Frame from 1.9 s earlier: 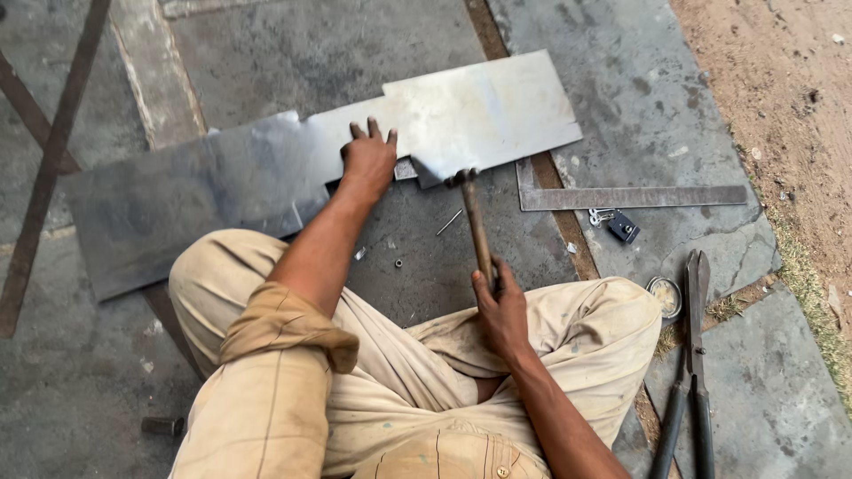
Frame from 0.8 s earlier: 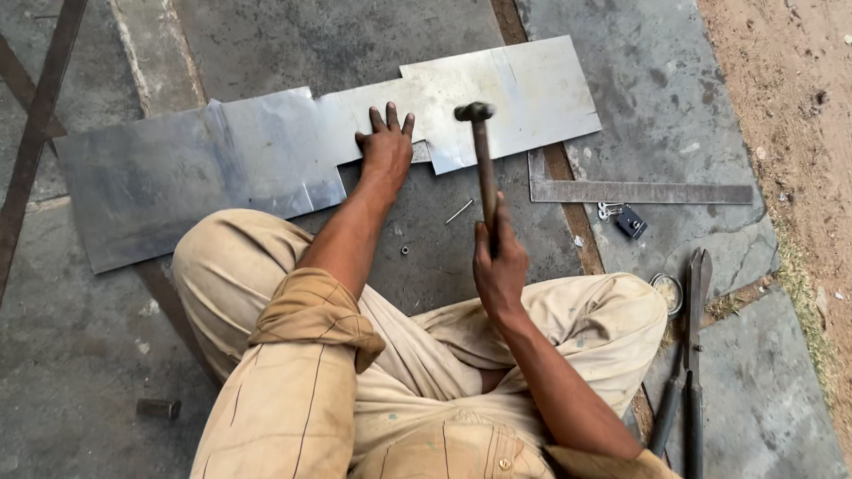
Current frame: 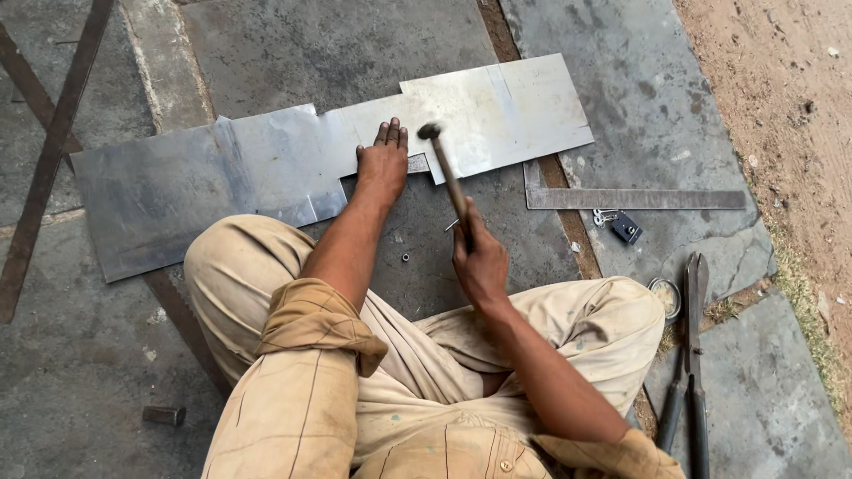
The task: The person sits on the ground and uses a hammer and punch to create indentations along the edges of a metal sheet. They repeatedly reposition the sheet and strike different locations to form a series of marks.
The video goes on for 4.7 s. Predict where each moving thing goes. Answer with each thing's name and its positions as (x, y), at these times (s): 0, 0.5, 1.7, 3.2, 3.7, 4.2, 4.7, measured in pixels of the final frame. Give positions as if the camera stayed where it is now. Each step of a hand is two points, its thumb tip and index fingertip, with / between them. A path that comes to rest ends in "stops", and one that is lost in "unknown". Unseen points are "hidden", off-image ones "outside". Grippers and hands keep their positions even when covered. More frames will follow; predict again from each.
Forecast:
long notched metal sheet: (346, 146) (350, 142) (420, 139) (403, 35) (390, 64) (380, 88) (371, 110)
wooden-handled ball-peen hammer: (451, 186) (493, 197) (507, 214) (528, 221) (525, 218) (524, 221) (558, 223)
left hand: (397, 157)/(405, 126) (398, 162)/(401, 128) (437, 101)/(438, 56) outside unknown
right hand: (457, 225)/(472, 193) (489, 238)/(505, 218) (495, 245)/(508, 234) (512, 240)/(509, 238) (510, 236)/(514, 239) (511, 230)/(520, 238) (534, 240)/(523, 255)

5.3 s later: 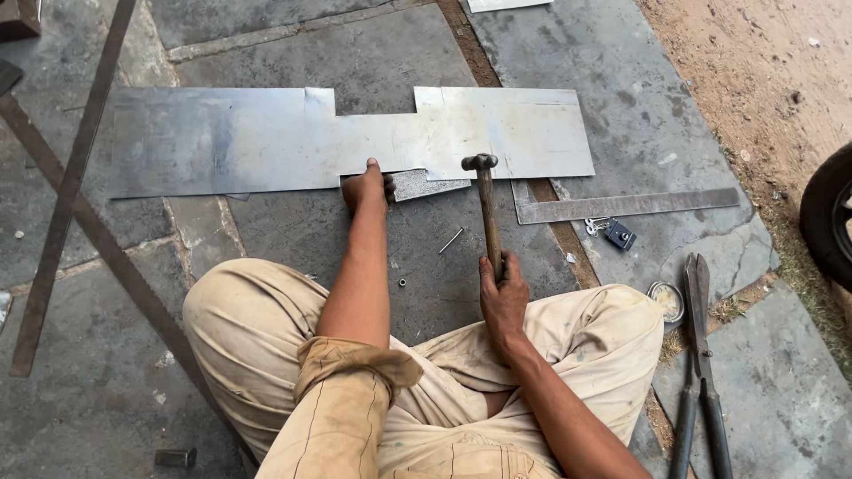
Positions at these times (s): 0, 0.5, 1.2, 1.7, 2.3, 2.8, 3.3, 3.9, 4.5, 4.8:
long notched metal sheet: (362, 142) (365, 148) (365, 149) (364, 150) (364, 150) (364, 151) (371, 153) (381, 152) (374, 112) (370, 89)
wooden-handled ball-peen hammer: (490, 220) (461, 218) (448, 209) (465, 209) (434, 212) (471, 204) (474, 232) (463, 296) stops
left hand: (371, 157)/(383, 174) (378, 167)/(387, 180) (380, 167)/(390, 183) (380, 166)/(389, 181) (382, 165)/(389, 179) (384, 169)/(389, 181) (379, 172)/(392, 189) (358, 184)/(339, 156) unknown
right hand: (484, 259)/(494, 253) (466, 249)/(477, 223) (455, 247)/(465, 226) (467, 246)/(478, 224) (443, 246)/(454, 222) (469, 250)/(486, 225) (470, 257)/(485, 238) (458, 314)/(468, 303) (449, 321)/(454, 313) (452, 319)/(458, 305)

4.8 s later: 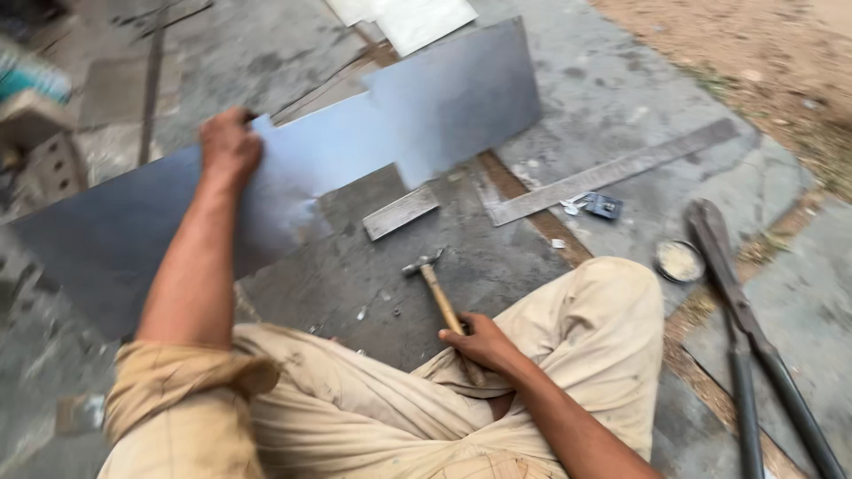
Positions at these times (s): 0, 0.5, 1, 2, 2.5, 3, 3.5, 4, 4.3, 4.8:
long notched metal sheet: (313, 157) (318, 211) (292, 251) (316, 221) (274, 226) (237, 236) (191, 248) stops
wooden-handled ball-peen hammer: (447, 313) (445, 312) (444, 307) (459, 284) (481, 273) (478, 270) (487, 276) (484, 287) (486, 295) (478, 301)
pointed steel punch: hidden hidden hidden hidden hidden hidden hidden hidden (207, 478) (226, 362)
left hand: (242, 131)/(250, 117) (260, 186)/(268, 177) (223, 227)/(228, 221) (386, 233)/(380, 246) (321, 238)/(319, 245) unknown
right hand: (439, 334)/(451, 320) (443, 333)/(453, 324) (437, 327)/(450, 316) (447, 309)/(463, 303) (464, 297)/(472, 303) (464, 286)/(472, 292) (471, 294)/(481, 306) (468, 302)/(472, 308) (474, 307)/(488, 321) (468, 320)/(480, 326)

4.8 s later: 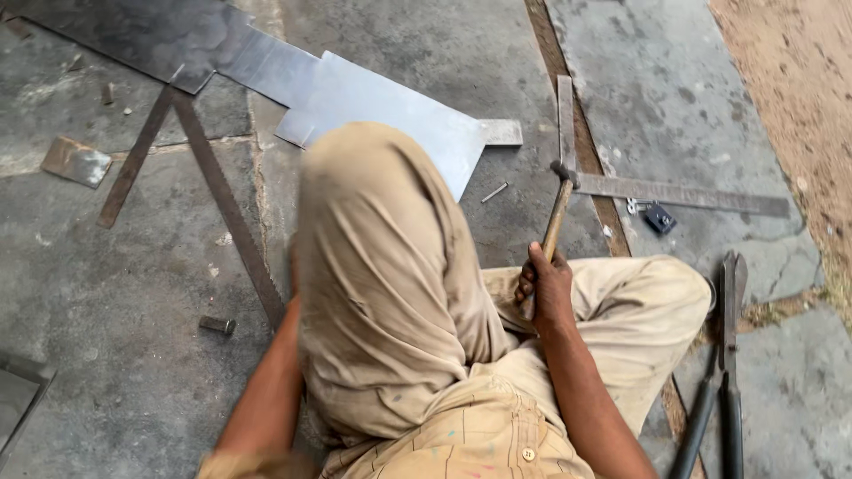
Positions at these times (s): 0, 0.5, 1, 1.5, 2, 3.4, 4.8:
wooden-handled ball-peen hammer: (551, 233) (596, 226) (558, 248) (580, 247) (584, 247) (636, 151) (544, 192)
pointed steel punch: (331, 156) (375, 78) (411, 12) (463, 106) (459, 114) (481, 114) (462, 113)
left hand: (347, 235)/(345, 226) (282, 222)/(280, 229) (420, 19)/(409, 12) (473, 112)/(458, 108) (469, 106)/(461, 107) (489, 118)/(484, 108) (474, 110)/(469, 112)
right hand: (534, 245)/(538, 257) (558, 242)/(561, 247) (519, 218)/(515, 223) (531, 208)/(524, 213) (532, 205)/(526, 216) (559, 173)/(570, 164) (541, 210)/(535, 220)

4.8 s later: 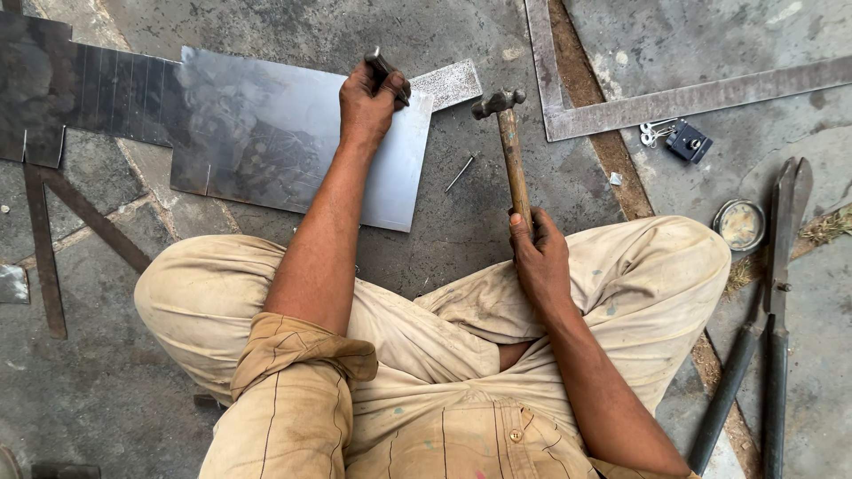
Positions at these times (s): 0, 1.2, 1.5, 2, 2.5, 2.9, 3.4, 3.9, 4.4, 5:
long notched metal sheet: (113, 93) (113, 93) (113, 93) (113, 93) (113, 93) (113, 96) (472, 46) (678, 17) stops
wooden-handled ball-peen hammer: (516, 180) (480, 329) (480, 330) (480, 330) (480, 330) (480, 330) (480, 330) (480, 330) (484, 325) (465, 320)
pointed steel punch: (387, 79) (462, 117) (501, 296) (509, 331) (397, 271) (393, 256) (402, 259) (311, 106) (405, 155) (386, 74)
left hand: (402, 72)/(397, 73) (445, 91)/(483, 106) (472, 254)/(529, 285) (480, 295)/(533, 322) (385, 252)/(418, 237) (378, 239)/(402, 242) (398, 239)/(423, 241) (325, 89)/(314, 106) (420, 148)/(404, 156) (404, 72)/(385, 75)
right hand: (513, 215)/(511, 216) (517, 306)/(519, 287) (579, 311)/(588, 257) (579, 331)/(573, 300) (440, 214)/(436, 214) (411, 180)/(417, 179) outside (589, 173)/(579, 169) (468, 316)/(478, 288) (475, 328)/(474, 302)

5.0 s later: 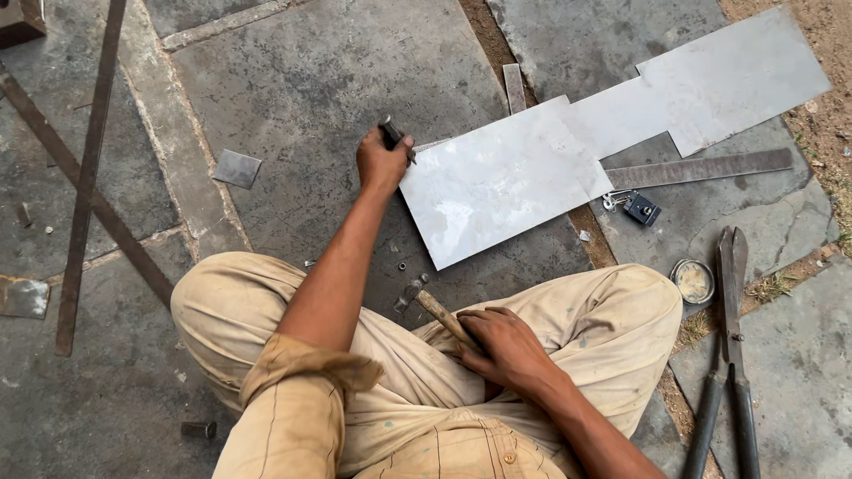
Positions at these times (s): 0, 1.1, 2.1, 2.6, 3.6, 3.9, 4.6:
wooden-handled ball-peen hammer: (455, 329) (520, 241) (453, 157) (513, 219) (453, 177) (460, 312) (467, 362)
pointed steel punch: (398, 141) (402, 140) (418, 146) (407, 144) (421, 153) (382, 137) (311, 207)
left hand: (412, 140)/(397, 141) (415, 137)/(406, 138) (434, 148)/(415, 143) (422, 143)/(413, 146) (432, 151)/(421, 147) (395, 130)/(394, 141) (373, 187)/(365, 209)
right hand: (463, 347)/(464, 325) (519, 275)/(530, 247) (470, 197)/(479, 168) (508, 251)/(517, 236) (468, 218)/(476, 200) (455, 319)/(454, 321) (549, 193)/(541, 199)

